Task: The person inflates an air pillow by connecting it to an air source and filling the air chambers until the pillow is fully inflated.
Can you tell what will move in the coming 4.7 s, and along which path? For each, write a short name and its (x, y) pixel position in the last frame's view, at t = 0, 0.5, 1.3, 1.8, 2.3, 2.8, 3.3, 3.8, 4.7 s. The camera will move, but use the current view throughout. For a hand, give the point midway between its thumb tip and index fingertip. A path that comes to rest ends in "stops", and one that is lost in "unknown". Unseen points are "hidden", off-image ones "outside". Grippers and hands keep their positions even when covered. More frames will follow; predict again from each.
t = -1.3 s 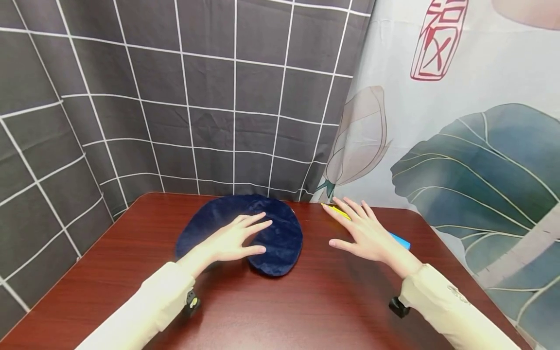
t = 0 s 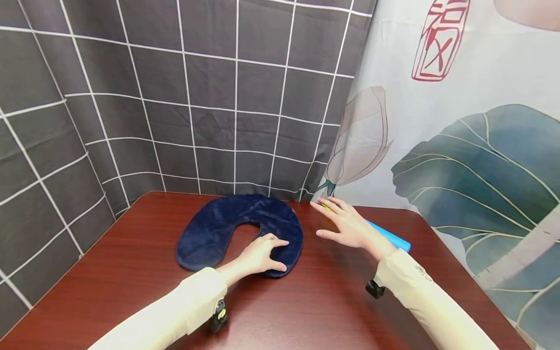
left hand: (291, 258) (281, 269) (257, 281) (237, 278) (225, 271) (251, 247) (275, 235) (278, 246) (273, 260)
right hand: (319, 219) (313, 224) (310, 227) unknown

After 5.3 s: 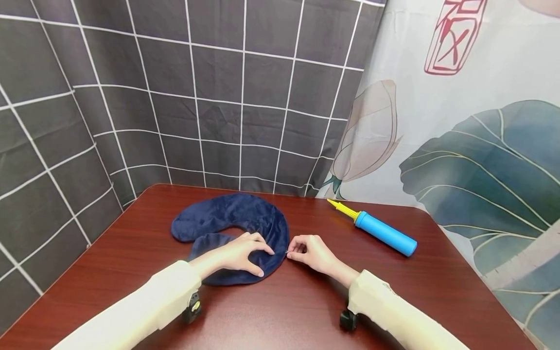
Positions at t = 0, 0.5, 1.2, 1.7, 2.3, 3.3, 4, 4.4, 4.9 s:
left hand: (271, 267) (265, 273) (250, 275) (249, 276) (249, 276) (240, 280) (267, 268) (267, 271) (267, 273)
right hand: (292, 256) (287, 261) (276, 268) (277, 268) (286, 253) stops

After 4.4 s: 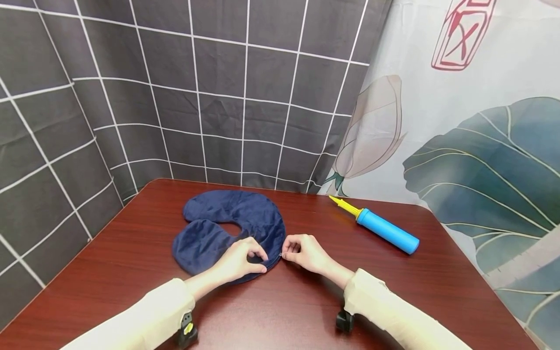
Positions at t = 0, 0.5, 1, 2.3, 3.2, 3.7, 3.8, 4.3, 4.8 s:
navy blue U-shaped inflatable neck pillow: (259, 223) (259, 224) (259, 225) (264, 233) (266, 236) stops
left hand: (268, 267) (269, 270) (267, 272) (258, 287) (254, 288) (260, 284) (265, 280) (280, 268) (277, 272)
right hand: (287, 257) (288, 253) (292, 244) (303, 228) (307, 225) (308, 227) stops

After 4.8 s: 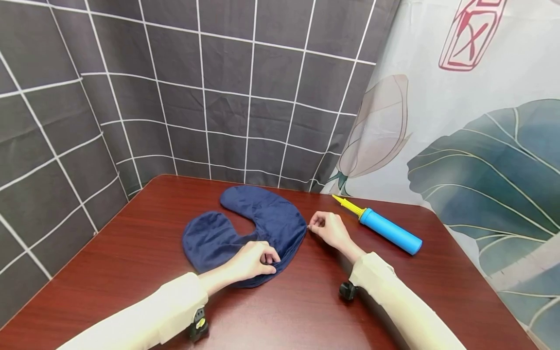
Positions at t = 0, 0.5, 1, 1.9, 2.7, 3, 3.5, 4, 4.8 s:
left hand: (280, 269) (277, 273) (277, 274) (274, 267) (266, 252) (264, 246) (265, 241) (264, 242) (259, 240)
right hand: (314, 227) (315, 225) (315, 225) (313, 232) (305, 237) (302, 238) (296, 244) (294, 246) (297, 253)

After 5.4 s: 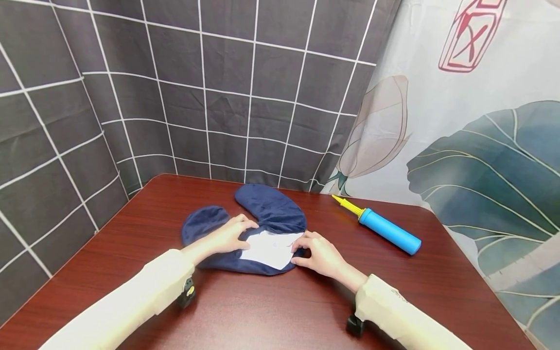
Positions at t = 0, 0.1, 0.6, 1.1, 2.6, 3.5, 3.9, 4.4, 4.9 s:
left hand: (257, 238) (258, 237) (266, 241) (266, 245) (263, 252) stops
right hand: (295, 259) (295, 259) (295, 259) (295, 260) (277, 253) (279, 253) stops

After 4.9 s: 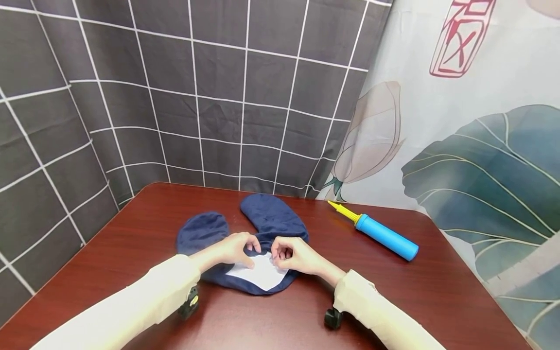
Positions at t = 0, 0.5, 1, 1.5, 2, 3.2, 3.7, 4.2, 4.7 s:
left hand: (258, 262) (258, 261) (258, 261) (263, 261) (275, 258) (277, 262) stops
right hand: (278, 262) (279, 262) (279, 260) (280, 264) (283, 262) (285, 261) (286, 263) (286, 263) (303, 247)

